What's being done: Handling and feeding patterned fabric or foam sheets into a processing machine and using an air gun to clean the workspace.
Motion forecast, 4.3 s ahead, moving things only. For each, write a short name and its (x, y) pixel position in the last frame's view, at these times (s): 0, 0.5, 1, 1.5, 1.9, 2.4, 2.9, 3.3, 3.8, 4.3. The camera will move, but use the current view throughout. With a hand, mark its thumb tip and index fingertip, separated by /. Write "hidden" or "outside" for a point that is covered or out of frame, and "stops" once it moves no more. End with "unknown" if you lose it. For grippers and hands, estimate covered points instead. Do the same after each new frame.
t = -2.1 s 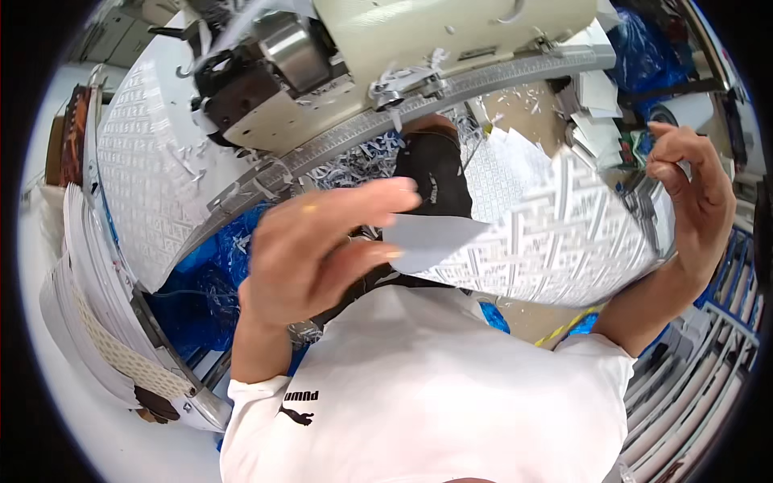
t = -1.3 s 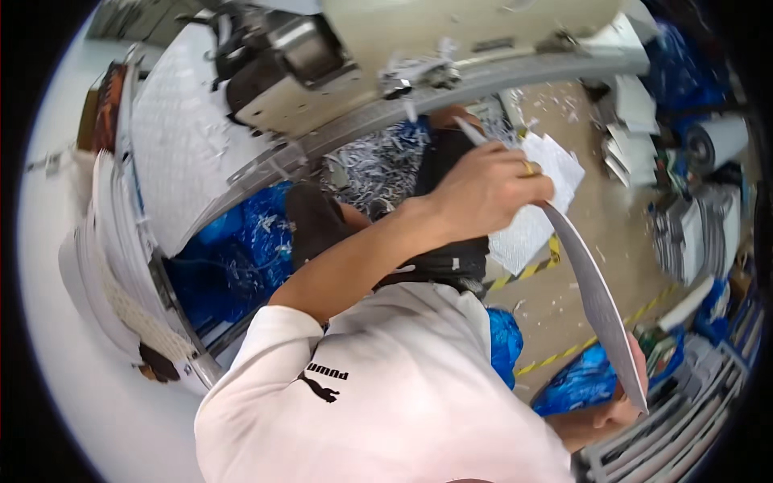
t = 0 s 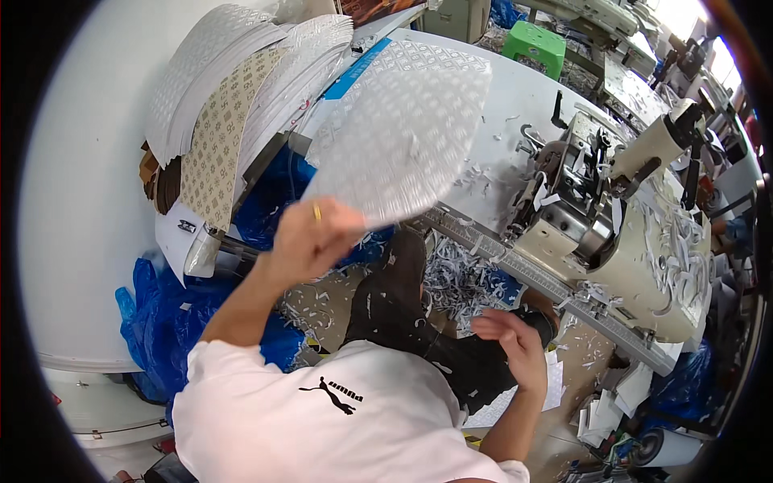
silver patterned sheet: (405, 145) (407, 238) (471, 242) (486, 234) (574, 286) (618, 340) (569, 322) (436, 249) (434, 225) (468, 234)
left hand: (356, 234)/(358, 223) (322, 234)/(310, 205) (410, 209)/(414, 197) (425, 197)/(427, 190) (525, 269)/(528, 270) (574, 357)/(585, 343) (397, 284)/(409, 269) (282, 182)/(293, 164) (311, 123)/(324, 117) (351, 134)/(359, 123)
right hand: (509, 324)/(491, 308) (476, 292)/(472, 266) (561, 256)/(575, 234) (579, 247)/(589, 229) (650, 306)/(659, 286) (702, 326)/(730, 293) (668, 354)/(673, 336) (553, 267)/(576, 245) (567, 239)/(577, 223) (607, 262)/(618, 246)

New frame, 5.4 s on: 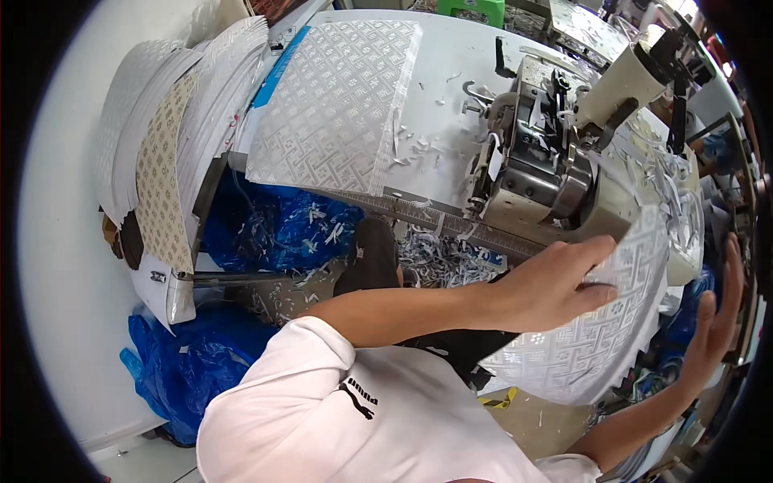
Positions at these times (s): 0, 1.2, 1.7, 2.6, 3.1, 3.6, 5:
silver patterned sheet: (598, 320) (429, 206) (429, 212) (489, 212) (607, 260) (587, 363) (562, 334)
silver patterned sheet: (336, 106) (336, 106) (336, 106) (336, 106) (336, 106) (336, 106) (354, 253)
left hand: (605, 295)/(604, 265) (329, 192)/(331, 177) (317, 219)/(319, 196) (400, 220)/(400, 202) (563, 272)/(565, 263) (506, 306)/(535, 277) (369, 376)/(381, 363)
right hand: (702, 296)/(731, 257) (511, 190)/(518, 167) (498, 230)/(514, 198) (580, 223)/(587, 203) (686, 266)/(694, 250) (664, 389)/(672, 375) (435, 238)/(424, 231)

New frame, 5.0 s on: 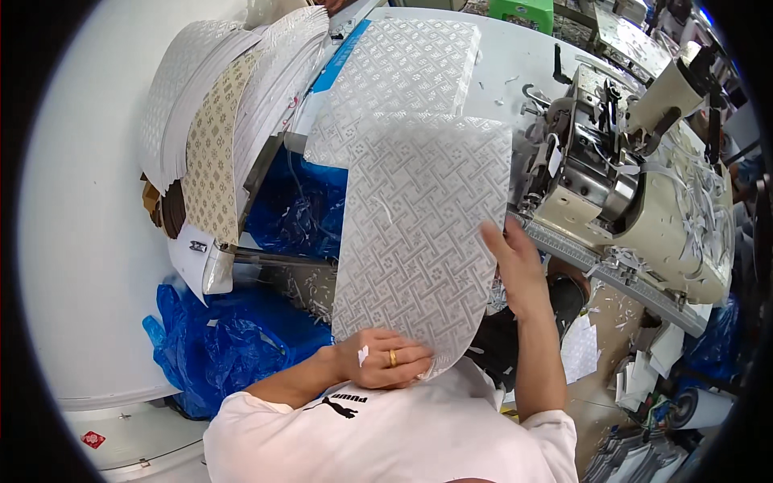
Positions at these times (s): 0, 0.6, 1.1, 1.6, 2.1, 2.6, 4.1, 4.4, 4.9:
silver patterned sheet: (417, 235) (462, 223) (418, 185) (394, 200) (459, 220) (448, 218) (583, 323) (456, 249) (420, 217)
left hand: (409, 362)/(424, 349) (392, 200)/(394, 178) (373, 181)/(372, 161) (328, 206)/(328, 168) (404, 189)/(404, 171) (413, 184)/(411, 166) (466, 300)/(480, 284) (296, 222)/(303, 202) (293, 151)/(305, 142)
right hand: (493, 231)/(481, 225) (561, 240)/(581, 204) (550, 167)/(564, 129) (605, 194)/(613, 192) (586, 231)/(593, 203) (581, 196)/(585, 172) (655, 332)/(663, 305) (605, 244)/(609, 226) (581, 206)/(593, 183)

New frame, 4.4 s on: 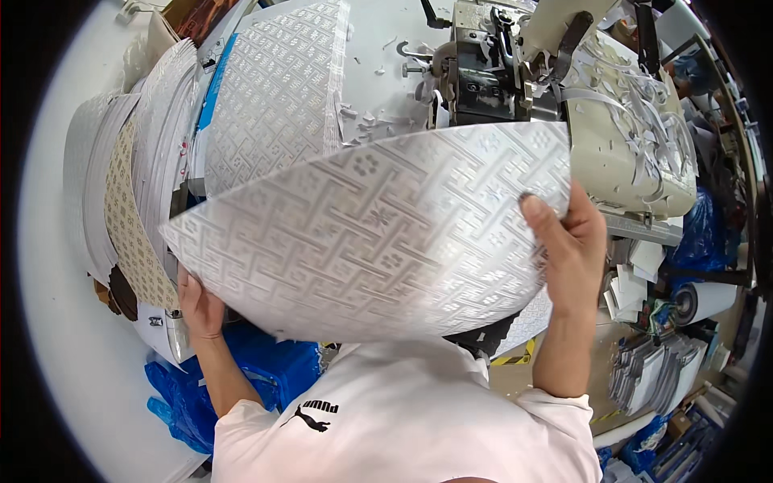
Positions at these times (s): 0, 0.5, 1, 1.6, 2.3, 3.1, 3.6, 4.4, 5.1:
silver patterned sheet: (386, 235) (345, 211) (383, 216) (541, 222) (570, 275) (388, 217) (387, 200) (330, 186) (388, 185)
left hand: (219, 274)/(220, 251) (185, 212)/(196, 196) (210, 214)/(218, 192) (441, 217)/(446, 201) (474, 312)/(497, 274) (289, 206)/(295, 189) (300, 210)/(299, 188) (252, 213)/(256, 192) (289, 194)/(288, 169)
right hand: (532, 197)/(533, 173) (490, 162)/(500, 129) (550, 161)/(557, 132) (686, 207)/(686, 183) (608, 283)/(616, 206) (482, 202)/(493, 160) (494, 202)/(506, 165) (421, 167)/(429, 111) (491, 176)/(500, 141)

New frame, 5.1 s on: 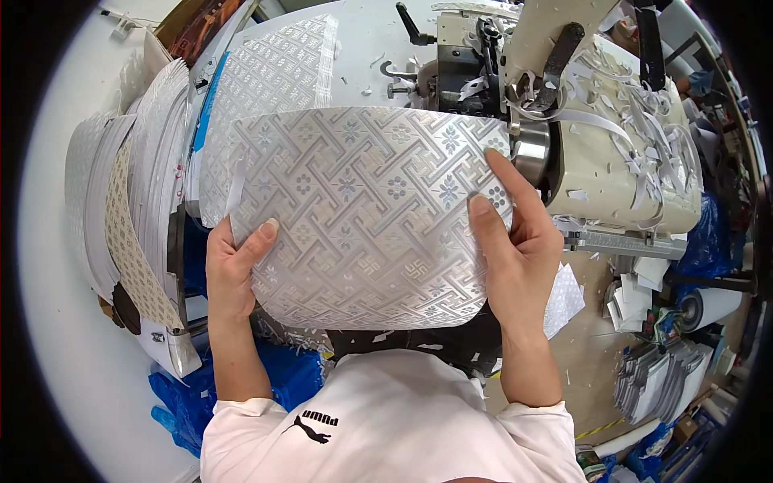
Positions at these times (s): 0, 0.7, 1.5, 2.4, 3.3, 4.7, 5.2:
silver patterned sheet: (368, 217) (341, 216) (540, 234) (640, 372) (537, 319) (499, 374) (499, 374)
silver patterned sheet: (268, 78) (268, 78) (268, 78) (268, 78) (267, 122) (305, 206) (357, 262)
left hand: (272, 228)/(273, 199) (260, 219)/(264, 189) (469, 245)/(474, 228) (563, 349)/(598, 359) (290, 209)/(287, 163) (246, 279)/(219, 251) (273, 249)/(273, 224)
right hand: (475, 206)/(488, 166) (481, 198)/(495, 163) (642, 218)/(646, 185) (657, 382)/(668, 377) (535, 363)/(530, 367) (382, 266)/(377, 228) (477, 230)/(492, 186)

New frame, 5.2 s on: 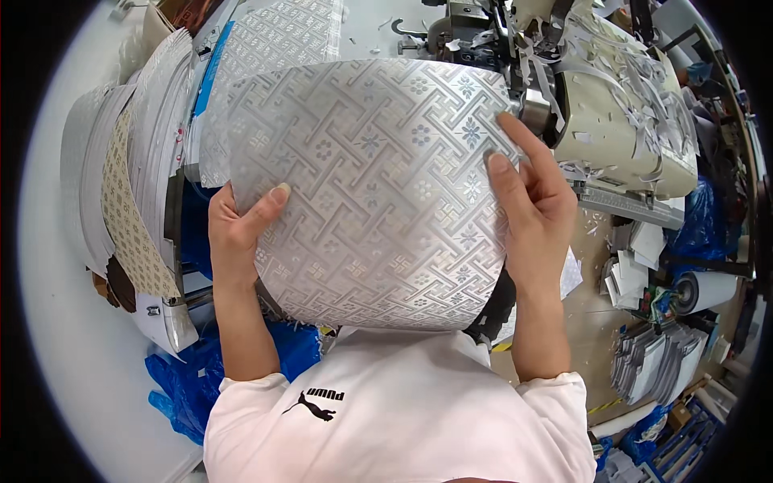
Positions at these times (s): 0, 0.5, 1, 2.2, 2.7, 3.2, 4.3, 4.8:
silver patterned sheet: (374, 193) (406, 180) (571, 188) (363, 204) (333, 187) (408, 188) (611, 248) (462, 323)
left hand: (283, 191)/(282, 169) (319, 171)/(317, 148) (520, 193)/(523, 179) (208, 232)/(210, 211) (174, 180)/(183, 165) (234, 185)/(241, 164) (551, 274)/(573, 243) (436, 151)/(445, 88)
right hand: (493, 166)/(504, 129) (534, 150)/(540, 121) (667, 187)/(668, 162) (520, 175)/(524, 155) (493, 131)/(495, 106) (592, 152)/(592, 128) (701, 234)/(719, 171) (550, 333)/(546, 302)

